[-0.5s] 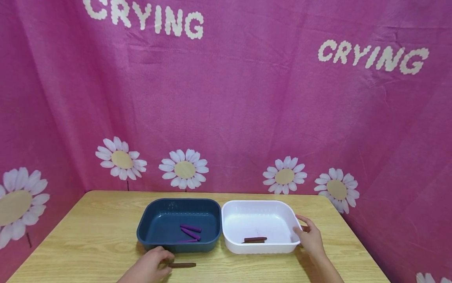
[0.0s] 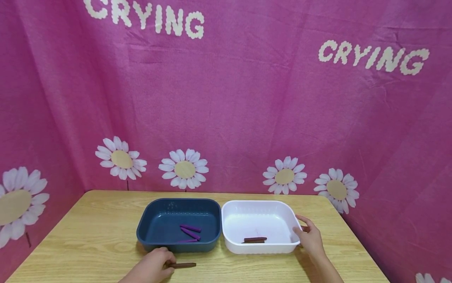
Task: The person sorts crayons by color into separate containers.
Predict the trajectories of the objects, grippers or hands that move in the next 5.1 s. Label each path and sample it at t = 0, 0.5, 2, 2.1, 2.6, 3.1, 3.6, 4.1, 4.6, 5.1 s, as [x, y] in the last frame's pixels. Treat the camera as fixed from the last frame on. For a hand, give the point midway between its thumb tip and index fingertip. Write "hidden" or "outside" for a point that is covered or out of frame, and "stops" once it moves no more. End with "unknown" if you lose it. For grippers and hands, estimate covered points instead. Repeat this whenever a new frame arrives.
brown crayon: [182, 265] [183, 267] [209, 256] [211, 254] [214, 245] [217, 237] [225, 230] [231, 224] [240, 221] [244, 219]
left hand: [180, 264] [180, 267] [206, 256] [207, 254] [211, 245] [214, 236] [221, 231] [229, 224] [236, 221] [240, 220]

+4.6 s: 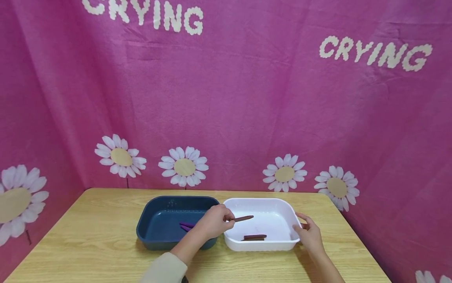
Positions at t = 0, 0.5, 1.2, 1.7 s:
brown crayon: [239, 219] [243, 217] [251, 222] [253, 227]
left hand: [236, 219] [240, 218] [246, 222] [249, 223]

